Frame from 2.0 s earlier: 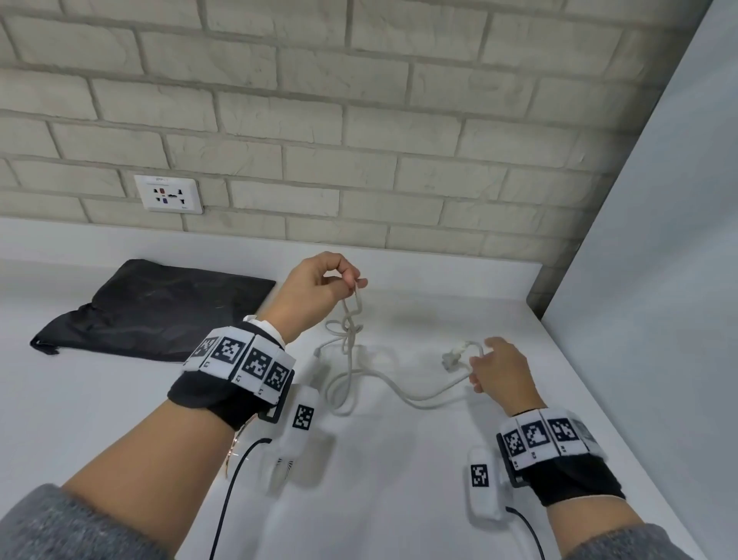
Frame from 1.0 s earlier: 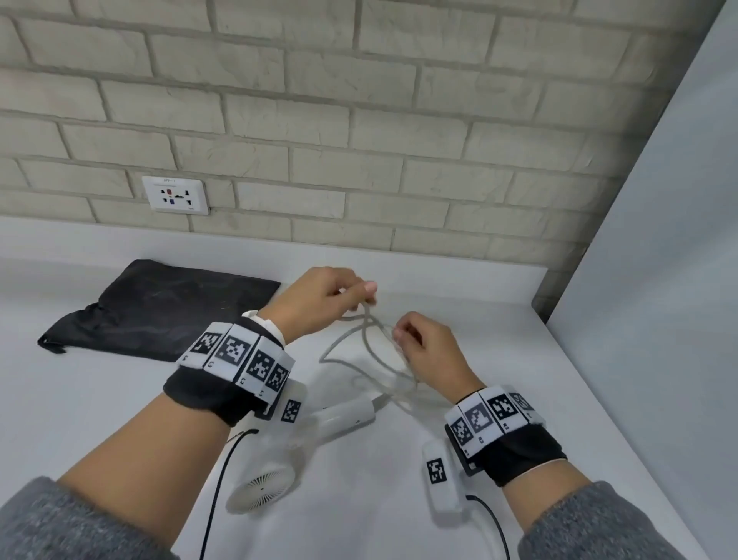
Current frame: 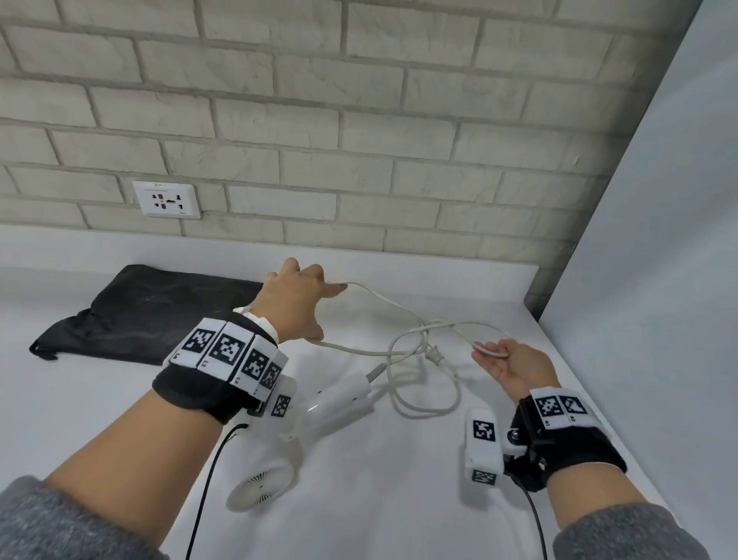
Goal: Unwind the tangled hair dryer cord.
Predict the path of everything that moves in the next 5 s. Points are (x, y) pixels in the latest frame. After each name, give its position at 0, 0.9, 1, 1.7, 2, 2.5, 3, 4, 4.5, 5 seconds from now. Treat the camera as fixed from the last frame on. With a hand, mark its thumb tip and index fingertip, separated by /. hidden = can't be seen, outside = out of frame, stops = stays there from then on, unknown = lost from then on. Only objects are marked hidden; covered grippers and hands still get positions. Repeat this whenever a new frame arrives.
white hair dryer with cord: (314, 416) (315, 410) (314, 409) (315, 412) (312, 415) (306, 406) (306, 406) (303, 420) (304, 425) (299, 428)
left hand: (322, 327)/(348, 277) (355, 360)/(381, 300) (351, 357)/(373, 294) (349, 351)/(370, 283) (349, 353)/(370, 281) (348, 330)/(366, 290) (341, 280)/(378, 290) (302, 256)/(325, 266) (353, 264)/(370, 270) (341, 339)/(350, 301)
right hand: (502, 343)/(499, 341) (395, 288)/(389, 296) (452, 261)/(445, 269) (393, 348)/(381, 332) (403, 339)/(398, 332) (457, 295)/(449, 299) (427, 334)/(427, 334) (505, 372)/(510, 357) (374, 360)/(364, 352) (466, 290)/(472, 284)

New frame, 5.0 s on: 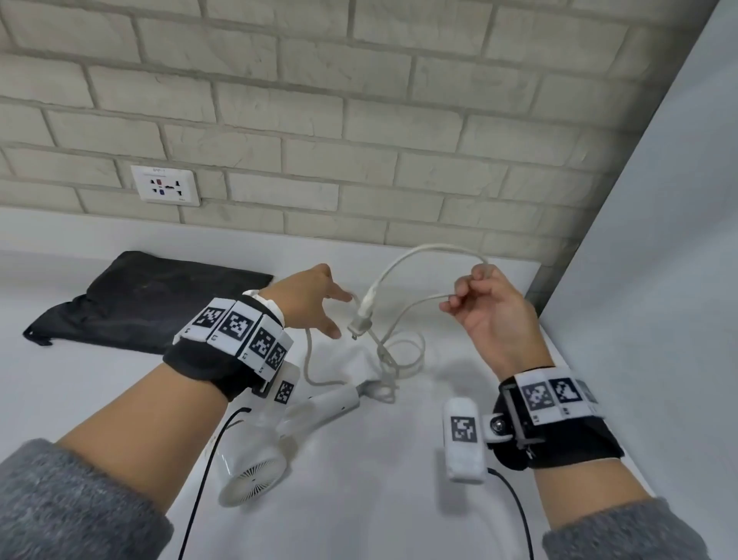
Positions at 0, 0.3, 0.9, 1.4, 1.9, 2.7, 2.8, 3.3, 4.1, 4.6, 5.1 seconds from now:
white hair dryer with cord: (297, 420) (300, 419) (291, 423) (297, 439) (320, 430) (321, 420) (320, 420) (319, 412) (348, 428) (340, 439) (306, 354)
left hand: (341, 332)/(351, 293) (336, 315)/(362, 279) (385, 241)/(409, 241) (393, 360)/(388, 357) (371, 290)/(374, 300) (360, 168)/(364, 176) (355, 189)/(351, 191) (367, 181)/(361, 202) (373, 303)/(404, 285) (408, 420)/(400, 411) (383, 277)/(367, 299)
right hand: (470, 286)/(477, 280) (488, 327)/(486, 317) (390, 330)/(381, 336) (415, 317)/(404, 336) (463, 357)/(454, 371) (536, 257)/(517, 271) (561, 251)/(543, 263) (449, 347)/(445, 361) (514, 235)/(493, 276) (581, 268)/(593, 304) (469, 341)/(471, 337)

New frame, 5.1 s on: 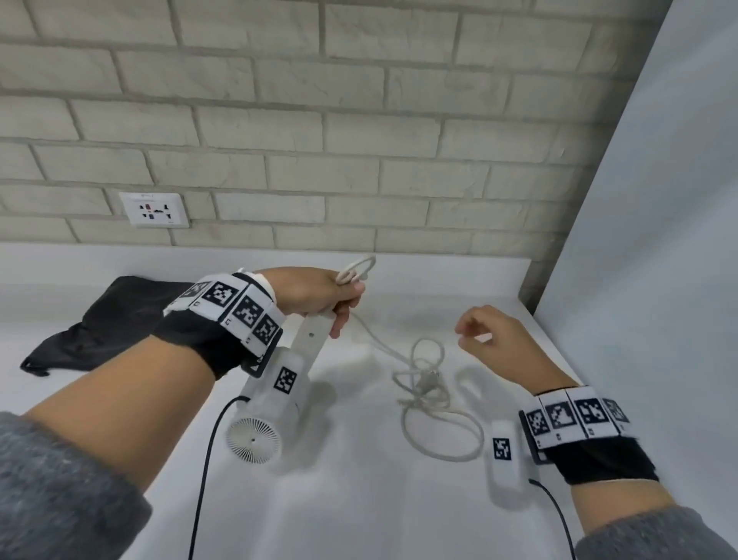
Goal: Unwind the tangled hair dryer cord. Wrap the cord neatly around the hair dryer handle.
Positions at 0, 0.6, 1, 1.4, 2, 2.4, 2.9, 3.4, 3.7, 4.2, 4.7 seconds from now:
white hair dryer with cord: (295, 367) (293, 410) (267, 389) (278, 386) (268, 384) (278, 386) (277, 362) (300, 379) (317, 399) (299, 404) (298, 409)
left hand: (368, 286)/(353, 308) (329, 276)/(313, 323) (273, 217)/(278, 255) (291, 224)/(292, 263) (295, 239)/(290, 272) (312, 241)/(309, 289) (298, 216)/(296, 245) (298, 237)/(324, 213) (313, 245)/(320, 204) (325, 262)/(336, 227) (322, 273)/(343, 316)
right hand: (459, 342)/(460, 338) (395, 294)/(407, 309) (418, 333)/(419, 350) (400, 421)/(412, 408) (389, 383)/(387, 360) (306, 285)/(300, 285) (385, 231)/(371, 228) (319, 302)/(306, 303) (329, 310)/(307, 303) (318, 336)/(316, 337) (321, 275)/(347, 277)

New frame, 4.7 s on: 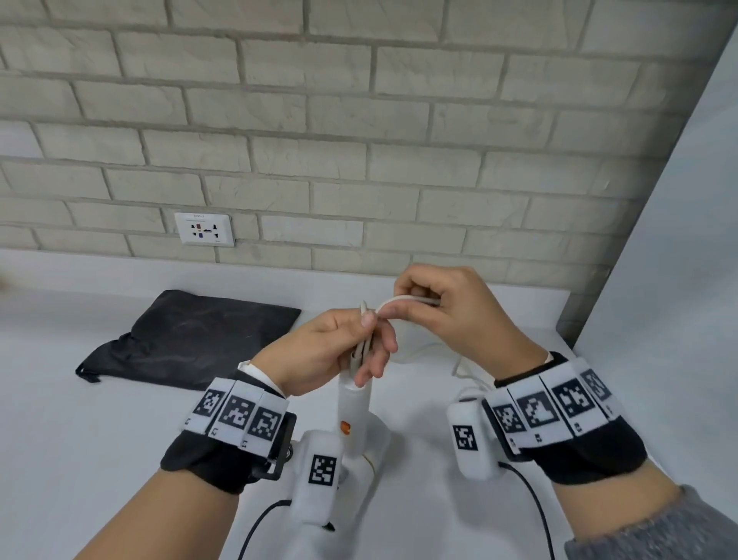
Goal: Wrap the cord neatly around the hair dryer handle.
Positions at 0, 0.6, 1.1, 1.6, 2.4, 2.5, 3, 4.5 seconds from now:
white hair dryer with cord: (353, 439) (348, 436) (337, 416) (353, 439) (343, 421) (346, 425) (341, 425) (316, 409)
left hand: (381, 304)/(398, 347) (340, 286)/(348, 317) (351, 288)/(379, 300) (363, 305)/(364, 336) (373, 309)/(397, 292) (380, 326)/(410, 326) (343, 293)/(355, 307) (311, 278)/(328, 264)
right hand: (379, 306)/(401, 308) (371, 354)/(357, 368) (381, 347)/(390, 365) (377, 302)/(367, 311) (405, 296)/(414, 302) (392, 272)/(402, 275) (358, 354)/(345, 351) (340, 385)/(325, 368)

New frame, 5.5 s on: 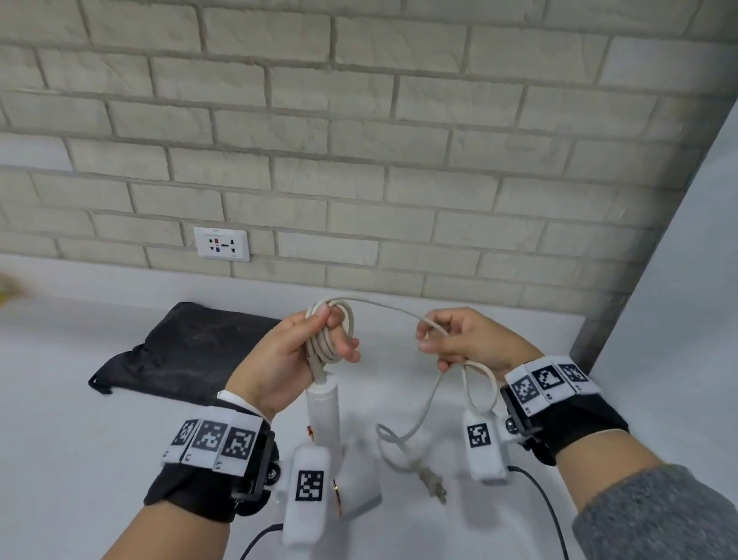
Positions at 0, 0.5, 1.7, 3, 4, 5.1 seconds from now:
white hair dryer with cord: (329, 445) (331, 447) (322, 427) (334, 434) (343, 436) (341, 442)
left hand: (333, 308)/(333, 330) (311, 296)/(318, 315) (310, 293)/(332, 296) (350, 301)/(362, 324) (365, 305)/(364, 331) (354, 303)/(361, 321)
right hand: (416, 344)/(419, 340) (479, 341)/(481, 315) (350, 413)/(338, 407) (376, 333)/(361, 340) (373, 295)/(354, 311) (395, 415)/(392, 422)

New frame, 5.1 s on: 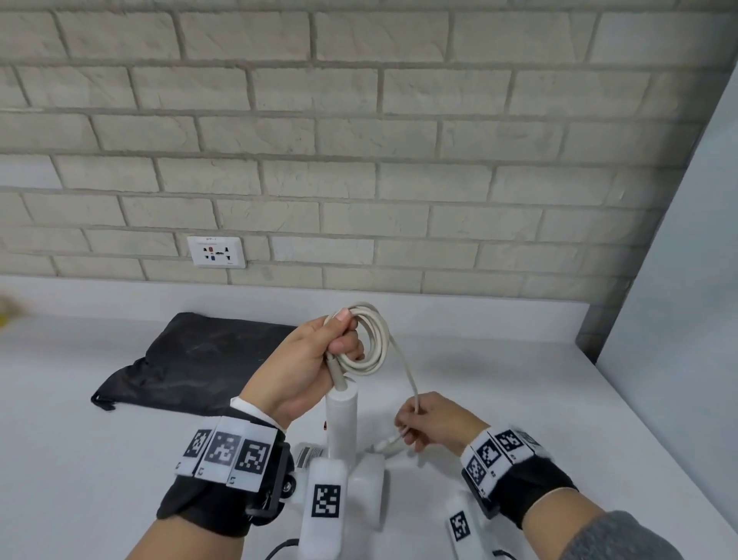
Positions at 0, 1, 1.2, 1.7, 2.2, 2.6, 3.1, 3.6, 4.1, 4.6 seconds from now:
white hair dryer with cord: (344, 448) (343, 444) (342, 447) (343, 445) (345, 448) (342, 428) (336, 411) (351, 445) (358, 446) (363, 438)
left hand: (347, 307)/(355, 325) (337, 307)/(346, 330) (341, 304)/(348, 331) (347, 305)/(365, 325) (357, 311)/(366, 328) (337, 299)/(361, 309) (334, 288)/(351, 295) (399, 349)/(386, 369) (401, 334)/(394, 361) (391, 311)/(397, 340)
right hand: (400, 415)/(396, 423) (400, 366)/(401, 343) (401, 356)/(407, 334) (365, 337)/(355, 314) (355, 355)/(354, 342) (426, 383)/(392, 395) (423, 452)/(375, 475) (402, 239)/(387, 242) (400, 272)/(413, 296) (399, 322)/(380, 324)

